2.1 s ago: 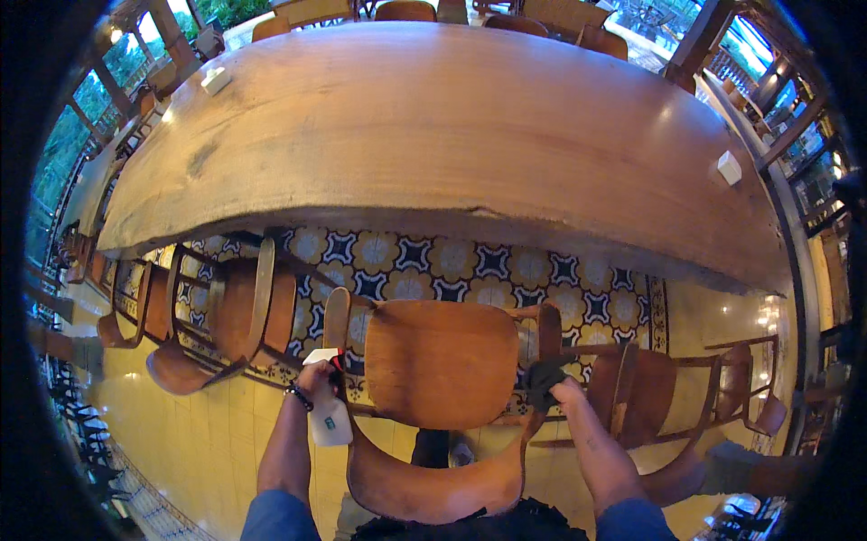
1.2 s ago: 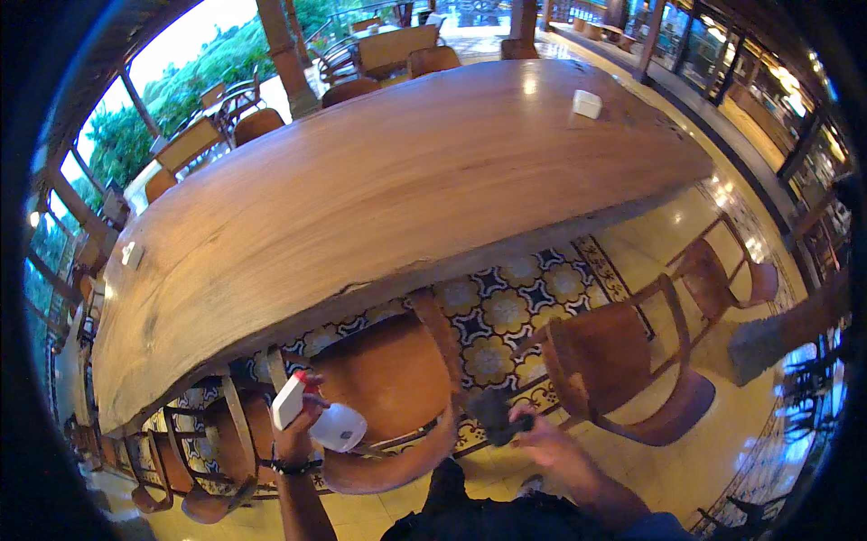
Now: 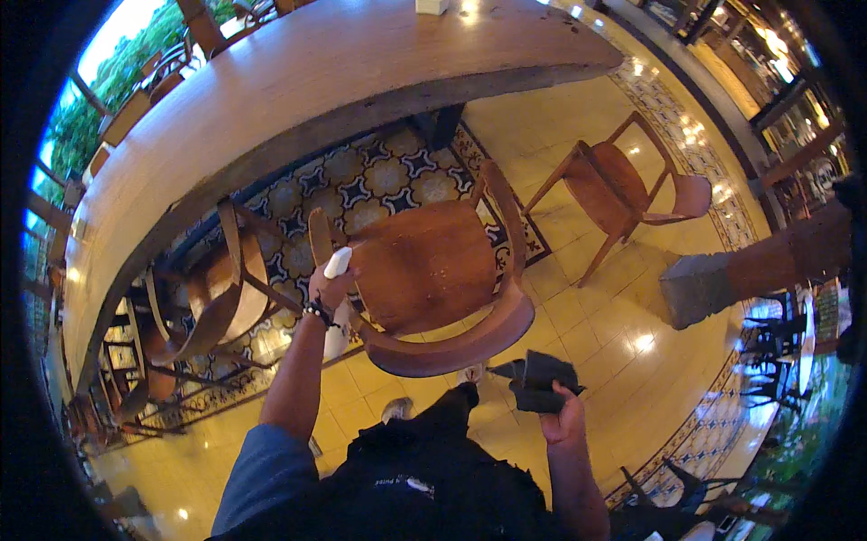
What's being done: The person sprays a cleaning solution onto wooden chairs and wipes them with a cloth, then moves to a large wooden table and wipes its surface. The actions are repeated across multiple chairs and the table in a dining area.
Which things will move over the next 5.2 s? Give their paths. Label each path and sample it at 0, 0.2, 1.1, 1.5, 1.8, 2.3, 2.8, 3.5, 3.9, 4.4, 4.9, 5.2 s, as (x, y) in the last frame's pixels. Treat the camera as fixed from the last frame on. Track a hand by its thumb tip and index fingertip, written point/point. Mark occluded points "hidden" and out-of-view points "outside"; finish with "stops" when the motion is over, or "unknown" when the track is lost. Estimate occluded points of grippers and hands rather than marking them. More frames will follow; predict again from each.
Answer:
white spray bottle with red nozzle: (336, 300) (339, 297) (346, 382) (346, 394) (381, 393) (367, 396) (350, 453) (304, 297) (306, 287) (306, 291) stops
dark cleaning cloth: (539, 380) (565, 346) (499, 313) (367, 341) (477, 328) (358, 324) (322, 238) (510, 253) (489, 173) (427, 233) (364, 259) (417, 243)
left hand: (356, 272)/(346, 268) (363, 279)/(354, 274) (415, 368)/(407, 355) (368, 380)/(358, 374) (391, 377)/(381, 365) (373, 380)/(365, 365) (357, 437)/(346, 429) (309, 285)/(298, 286) (309, 271)/(302, 280) (308, 278)/(303, 286) stops
right hand: (563, 378)/(553, 367) (593, 336)/(578, 331) (519, 311)/(510, 294) (357, 351)/(362, 338) (480, 340)/(485, 337) (356, 338)/(366, 307) (319, 254)/(325, 224) (514, 280)/(508, 256) (469, 166)/(463, 155) (429, 256)/(428, 231) (369, 277)/(361, 261) (417, 257)/(411, 244)

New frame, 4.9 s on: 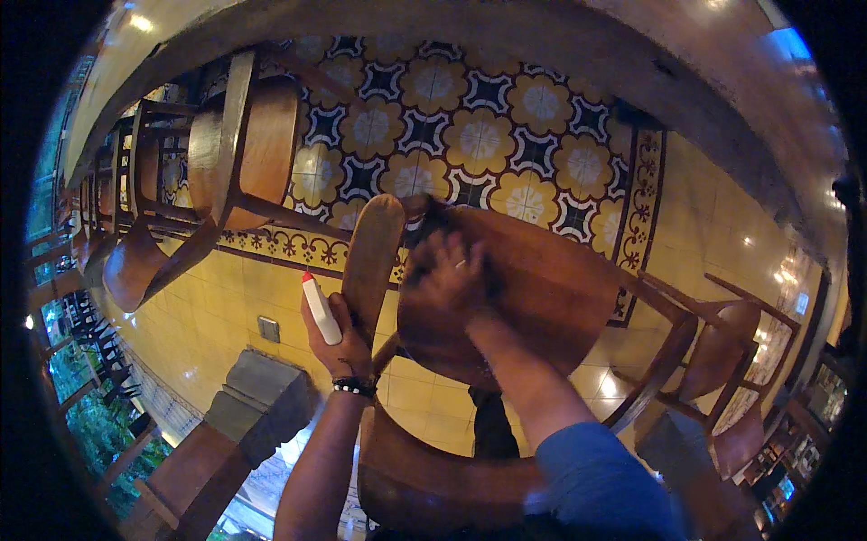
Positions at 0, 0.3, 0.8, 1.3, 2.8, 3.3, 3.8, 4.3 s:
white spray bottle with red nozzle: (322, 311) (324, 310) (323, 307) (321, 308) (345, 319) (347, 241) (695, 465) (709, 435)
dark cleaning cloth: (440, 243) (523, 276) (487, 378) (558, 350) (632, 323) (645, 273) (656, 452) (639, 505)
wooden armchair with curved back: (504, 300) (504, 300) (504, 300) (504, 300) (502, 261) (507, 218) (495, 205) (495, 205)
left hand: (333, 295)/(313, 286) (335, 294)/(318, 286) (335, 292)/(321, 283) (331, 293)/(316, 283) (341, 249)/(351, 243) (319, 165)/(330, 155) (693, 474)/(721, 439) (730, 431)/(732, 422)
right hand: (431, 276)/(434, 244) (509, 297)/(515, 270) (506, 404)/(482, 391) (545, 342)/(565, 347) (628, 322)/(633, 313) (660, 282)/(659, 285) (672, 459)/(664, 445) (643, 509)/(638, 501)

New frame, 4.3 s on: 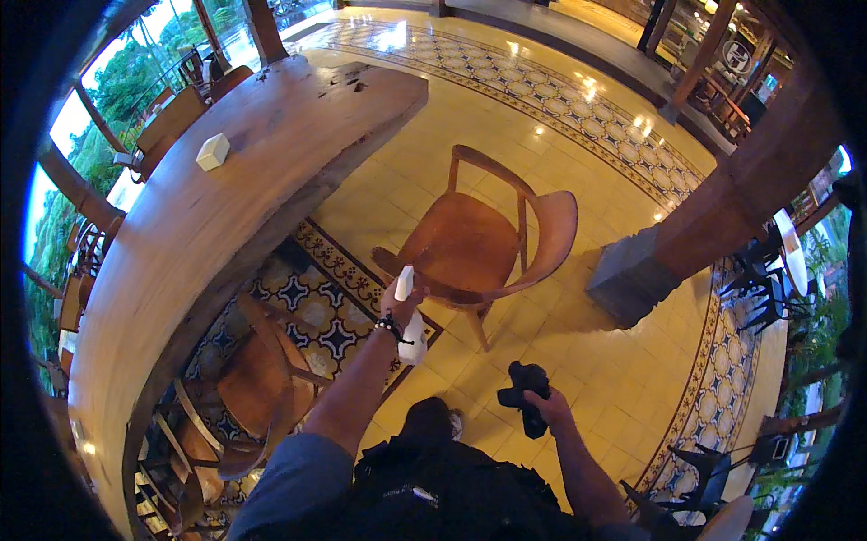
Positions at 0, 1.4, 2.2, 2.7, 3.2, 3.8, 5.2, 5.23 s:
white spray bottle with red nozzle: (408, 318) (466, 255) (500, 331) (525, 383) (531, 407) (525, 388) (415, 318) (415, 318)
dark cleaning cloth: (526, 394) (541, 164) (539, 211) (535, 221) (468, 305) (366, 264) (431, 147) (428, 152)
left hand: (424, 287)/(418, 283) (484, 247)/(472, 246) (521, 293)/(506, 289) (503, 362)/(490, 372) (518, 388)/(503, 398) (527, 374)/(510, 382) (406, 306)/(404, 324) (406, 306)/(404, 324)
right hand: (525, 393)/(527, 391) (550, 158)/(538, 155) (553, 240)/(543, 242) (537, 248)/(535, 245) (485, 315)/(468, 318) (371, 278)/(355, 269) (441, 165)/(427, 157) (439, 170)/(425, 162)

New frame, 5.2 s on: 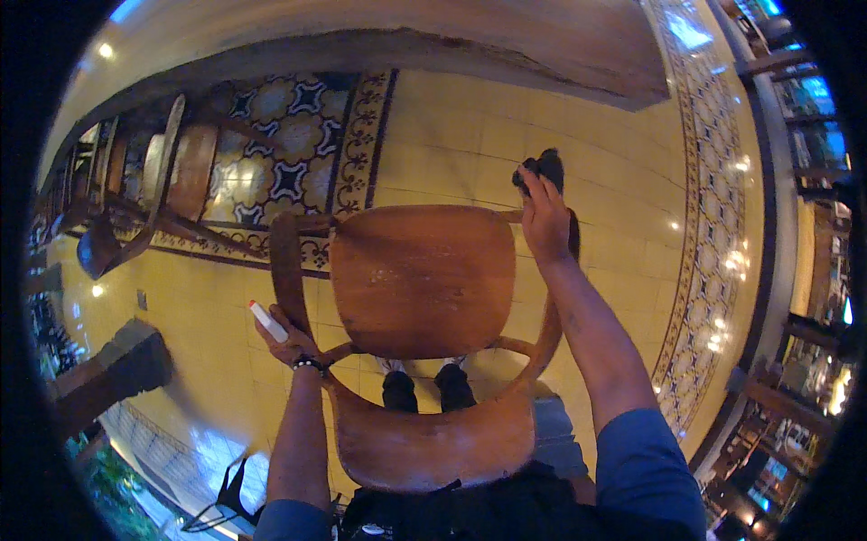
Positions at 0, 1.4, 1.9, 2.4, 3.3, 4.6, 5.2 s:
white spray bottle with red nozzle: (270, 323) (274, 331) (273, 331) (273, 326) (307, 345) hidden hidden
dark cleaning cloth: (542, 173) (373, 260) (497, 277) (384, 320) (555, 333) (307, 339) (158, 336)
wooden armchair with curved back: (423, 284) (423, 284) (423, 284) (423, 284) (424, 289) (423, 178) (423, 178)
left hand: (273, 306)/(261, 310) (277, 315)/(262, 315) (276, 313)/(260, 316) (275, 310)/(261, 313) (288, 301)/(292, 290) unknown
right hand: (519, 208)/(520, 178) (387, 290)/(382, 270) (499, 276)/(521, 266) (389, 319)/(390, 309) (545, 314)/(547, 302) (284, 332)/(287, 307) (184, 341)/(188, 335)

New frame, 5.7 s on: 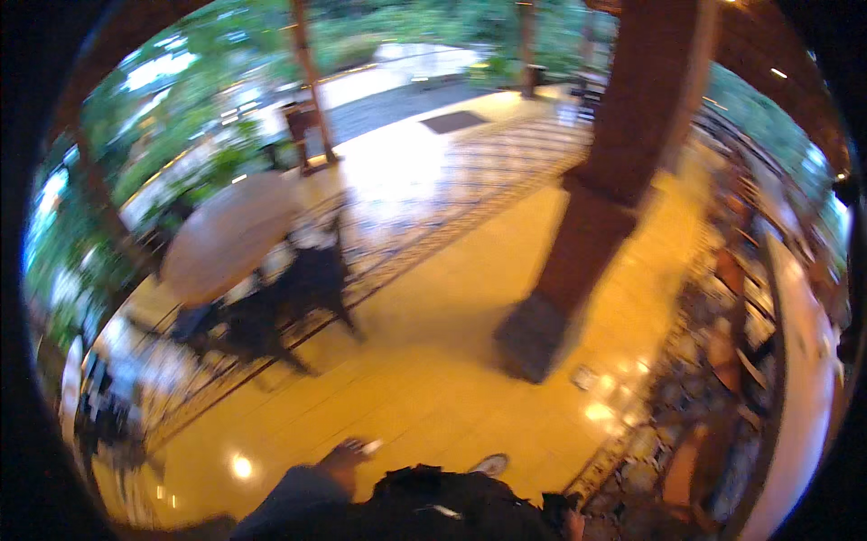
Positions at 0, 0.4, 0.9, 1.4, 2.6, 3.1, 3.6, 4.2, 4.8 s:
white spray bottle with red nozzle: (370, 448) (537, 396) (693, 300) (725, 240) (708, 149) (717, 154) (748, 177) (756, 190) (746, 174)
dark cleaning cloth: (557, 513) (684, 366) (730, 327) (734, 256) (713, 161) (725, 165) (763, 189) (769, 218) (756, 199)
left hand: (384, 440)/(388, 425) (539, 379)/(539, 371) (699, 301)/(706, 305) (725, 236)/(727, 240) (708, 147)/(708, 147) (717, 153)/(718, 154) (753, 177)/(752, 178) (759, 192)/(758, 193) (749, 176)/(749, 178)
right hand: (567, 500)/(566, 498) (690, 378)/(683, 371) (733, 330)/(727, 326) (736, 263)/(733, 260) (717, 173)/(712, 173) (731, 173)/(728, 175) (766, 188)/(766, 193) (763, 212)/(764, 216) (755, 200)/(757, 202)

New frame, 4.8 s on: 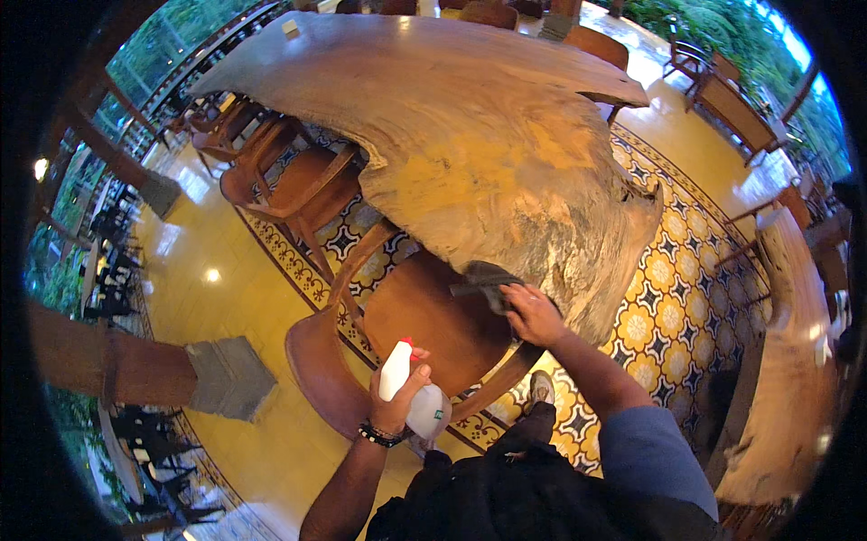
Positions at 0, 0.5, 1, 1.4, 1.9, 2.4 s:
white spray bottle with red nozzle: (416, 395) (311, 356) (318, 244) (322, 188) (317, 137) (339, 120)
dark cleaning cloth: (490, 284) (555, 269) (557, 274) (526, 257) (403, 170) (472, 203)
left hand: (426, 369)/(418, 348) (319, 331)/(317, 308) (335, 220)/(338, 213) (343, 168)/(347, 165) (333, 122)/(343, 119) (359, 108)/(363, 108)
right hand: (512, 309)/(512, 292) (535, 286)/(556, 268) (530, 284)/(554, 275) (506, 270)/(527, 260) (397, 188)/(408, 178) (456, 216)/(478, 206)

